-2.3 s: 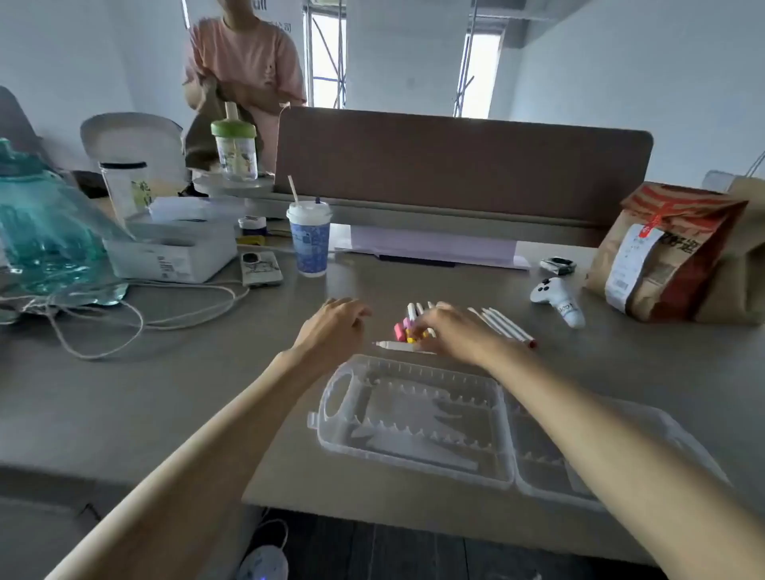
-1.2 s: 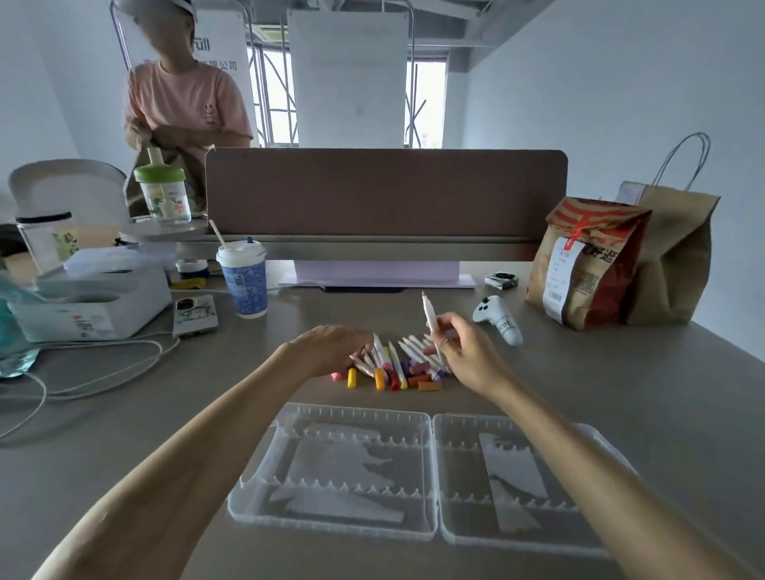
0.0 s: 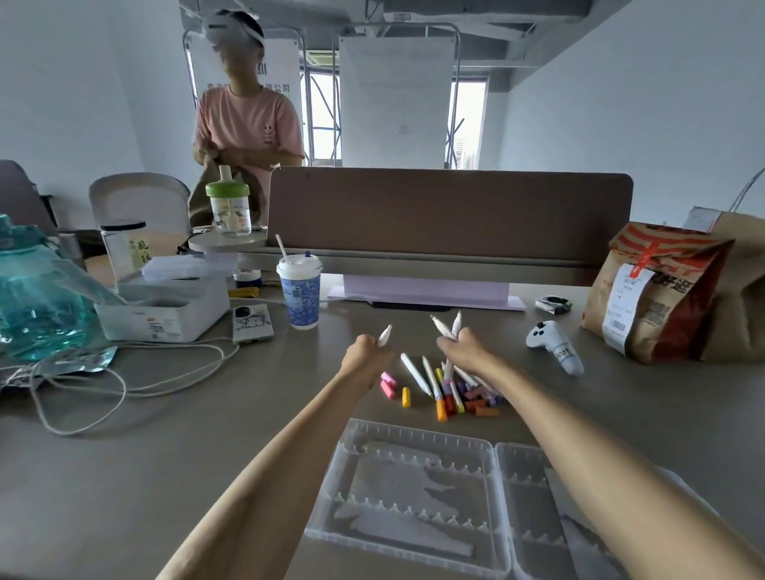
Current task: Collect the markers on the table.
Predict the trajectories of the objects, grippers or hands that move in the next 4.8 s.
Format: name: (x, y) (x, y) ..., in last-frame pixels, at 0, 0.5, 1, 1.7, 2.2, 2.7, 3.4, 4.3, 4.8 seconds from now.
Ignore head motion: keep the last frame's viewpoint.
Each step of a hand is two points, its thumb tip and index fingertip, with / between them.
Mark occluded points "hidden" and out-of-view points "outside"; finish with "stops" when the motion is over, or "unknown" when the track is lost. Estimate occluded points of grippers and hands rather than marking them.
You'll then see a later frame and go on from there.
bunch of white markers: (449, 330) (529, 342) (544, 346) (483, 348) (459, 347) (545, 347) (497, 350) (494, 337) (576, 349)
bunch of white markers: (384, 337) (418, 367) (420, 360) (410, 319) (414, 330) (436, 365) (425, 372) (422, 343) (463, 359)
left hand: (388, 352)/(383, 358) (406, 353)/(394, 354) (434, 360)/(406, 362) (427, 324)/(413, 345) (424, 334)/(411, 354) (443, 370)/(421, 366) (420, 370)/(414, 366) (425, 358)/(413, 358) (462, 367)/(450, 368)
right hand: (440, 339)/(447, 350) (506, 336)/(510, 391) (522, 343)/(537, 390) (472, 360)/(481, 380) (448, 354)/(469, 369) (525, 343)/(534, 357) (489, 359)/(505, 364) (479, 351)/(501, 358) (557, 360)/(567, 362)

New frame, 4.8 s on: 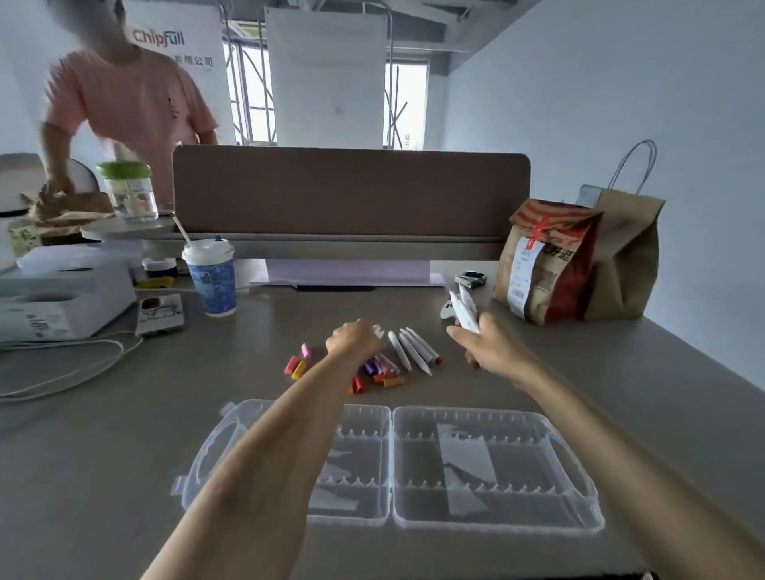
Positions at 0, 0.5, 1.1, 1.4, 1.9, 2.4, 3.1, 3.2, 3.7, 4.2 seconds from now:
bunch of white markers: (466, 316) (478, 328) (411, 332) (403, 334) (433, 321) (506, 338) (443, 320) (431, 322) (453, 330) (551, 338)
bunch of white markers: (377, 334) (392, 333) (348, 325) (340, 328) (358, 315) (399, 333) (374, 327) (360, 326) (378, 317) (423, 333)
left hand: (375, 342)/(365, 344) (400, 339)/(383, 359) (367, 326)/(357, 334) (357, 331)/(351, 337) (369, 331)/(365, 334) (406, 346)/(385, 337) (399, 324)/(390, 329) (388, 326)/(377, 332) (391, 331)/(386, 340) (423, 343)/(415, 354)
right hand: (450, 326)/(460, 328) (467, 338)/(473, 334) (410, 339)/(423, 350) (413, 345)/(421, 346) (421, 324)/(426, 340) (485, 351)/(488, 348) (434, 332)/(446, 334) (429, 338)/(439, 339) (450, 341)/(445, 340) (528, 345)/(531, 348)

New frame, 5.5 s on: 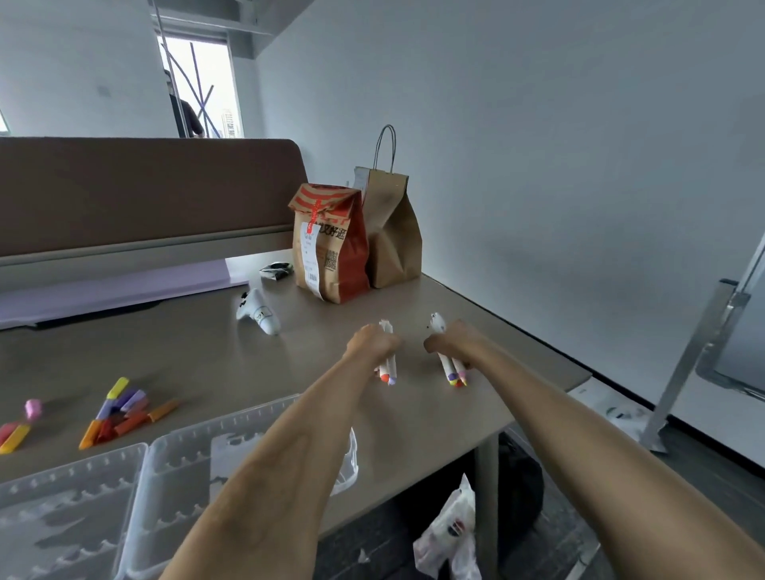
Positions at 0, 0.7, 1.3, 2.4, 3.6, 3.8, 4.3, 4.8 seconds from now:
bunch of white markers: (447, 355) (430, 358) (432, 357) (290, 398) stops
bunch of white markers: (387, 354) (394, 359) (402, 358) (387, 358) stops
handful of marker caps (pink, yellow, purple): (18, 429) (18, 429) (18, 429) (18, 429) outside outside (57, 422) (41, 406)
handful of marker caps (red, brown, yellow): (129, 417) (129, 417) (129, 417) (129, 417) (98, 411) (99, 412) (100, 388) (151, 375)
left hand: (394, 343)/(390, 358) (402, 340)/(367, 331) (404, 352)/(389, 350) (13, 445)/(6, 422) outside outside (73, 414)/(49, 414) (37, 393)/(52, 392)
right hand: (430, 345)/(440, 352) (428, 336)/(438, 351) (432, 343)/(443, 348) (160, 425)/(134, 406) (91, 396)/(72, 394) (99, 418)/(95, 418) (92, 385)/(96, 399) (145, 356)/(131, 376)

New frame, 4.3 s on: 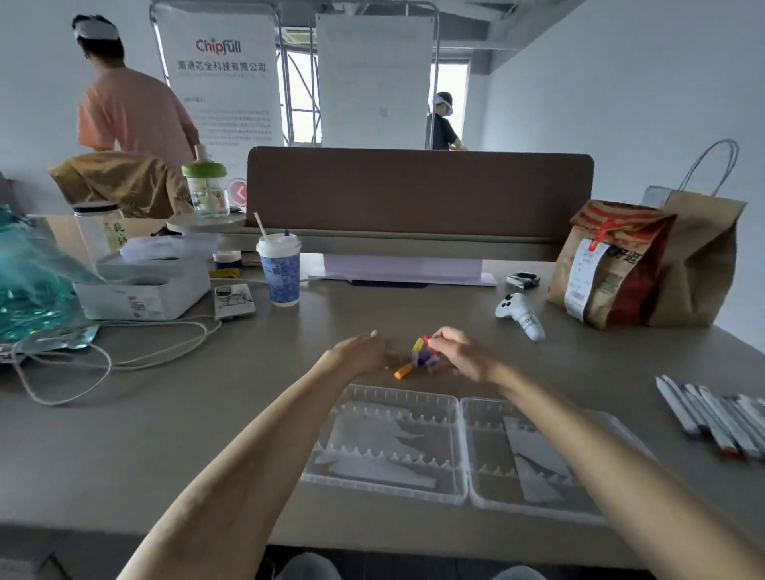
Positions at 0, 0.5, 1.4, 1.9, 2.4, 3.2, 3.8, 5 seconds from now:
handful of marker caps (pink, yellow, purple): (382, 356) (386, 342) (381, 351) (402, 349) (396, 358) (403, 356) (403, 350) (365, 340)
handful of marker caps (red, brown, yellow): (432, 343) (457, 345) (448, 353) (474, 360) (441, 362) (449, 352) (490, 351) (432, 347)
left hand: (402, 355)/(379, 349) (390, 332)/(399, 335) (390, 339)/(400, 349) (422, 356)/(409, 364) (397, 352)/(396, 354) (432, 362)/(404, 365) (426, 351)/(416, 363) (369, 345)/(364, 342)
right hand: (425, 339)/(428, 350) (454, 329)/(446, 341) (436, 332)/(442, 356) (467, 348)/(468, 365) (435, 365)/(431, 358) (440, 355)/(445, 357) (468, 337)/(495, 336) (424, 344)/(437, 354)

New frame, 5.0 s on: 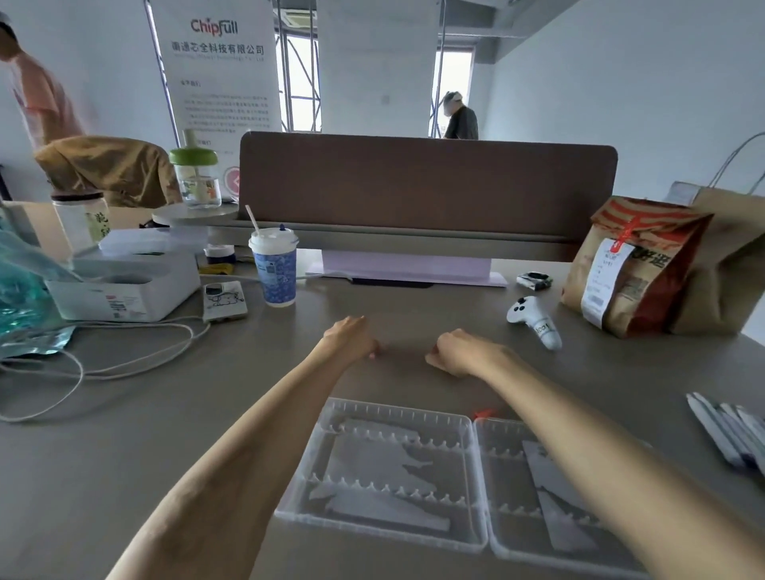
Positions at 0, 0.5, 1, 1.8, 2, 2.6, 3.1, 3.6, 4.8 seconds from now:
handful of marker caps (pink, yellow, purple): (367, 347) (415, 339) (477, 388) (642, 349) (697, 348) (716, 359) (714, 360) (705, 384) outside
handful of marker caps (red, brown, yellow): (440, 355) (501, 339) (569, 368) (726, 364) outside (761, 371) outside outside outside
left hand: (371, 353)/(366, 349) (421, 349)/(417, 354) (497, 408)/(467, 404) (639, 362)/(628, 372) (692, 363)/(680, 356) (713, 373)/(695, 363) (711, 378)/(706, 365) (687, 377)/(690, 375) outside
right hand: (431, 353)/(445, 364) (479, 333)/(504, 354) (530, 359)/(548, 373) (668, 355)/(695, 373) (724, 362)/(734, 368) (736, 381)/(721, 377) (727, 386)/(719, 369) (740, 393)/(732, 392) outside

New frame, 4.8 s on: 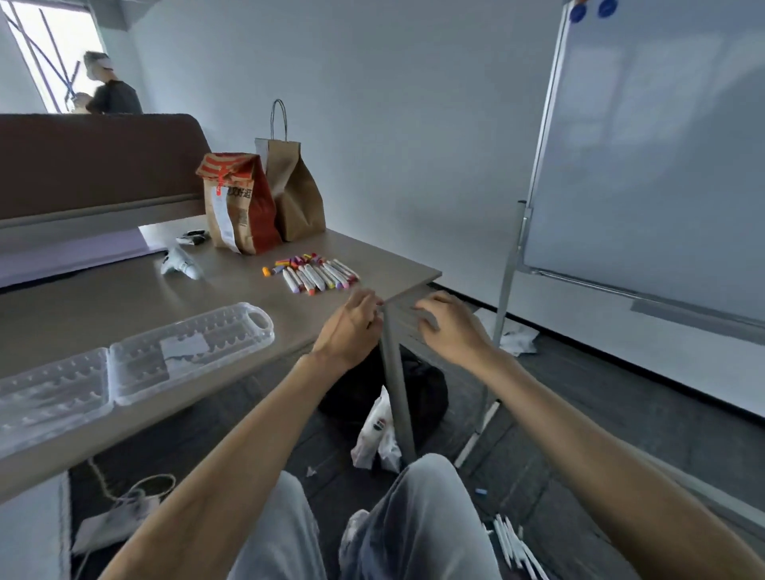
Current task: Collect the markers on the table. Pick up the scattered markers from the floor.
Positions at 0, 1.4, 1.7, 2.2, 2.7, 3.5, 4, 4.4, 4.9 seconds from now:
bunch of white markers with green ends: hidden (477, 537) (477, 537) (481, 538) (467, 532) (468, 533) (469, 510) (464, 537) (470, 545)
bunch of white markers with blue ends: hidden (527, 524) (527, 524) (526, 538) (524, 528) (535, 536) (524, 534) (527, 489) (543, 516)
left hand: (375, 316)/(379, 302) (470, 508)/(468, 506) (470, 530)/(475, 528) (473, 536)/(473, 531) (470, 532)/(469, 539) (472, 536)/(472, 549) (475, 510)/(472, 521) (471, 537)/(457, 544) (481, 554)/(469, 560)
right hand: (421, 319)/(414, 306) (535, 516)/(532, 514) (536, 541)/(535, 537) (537, 558)/(537, 557) (526, 549)/(528, 550) (536, 559)/(535, 558) (526, 560)/(529, 560) (520, 507)/(527, 513) (535, 530)/(543, 554)

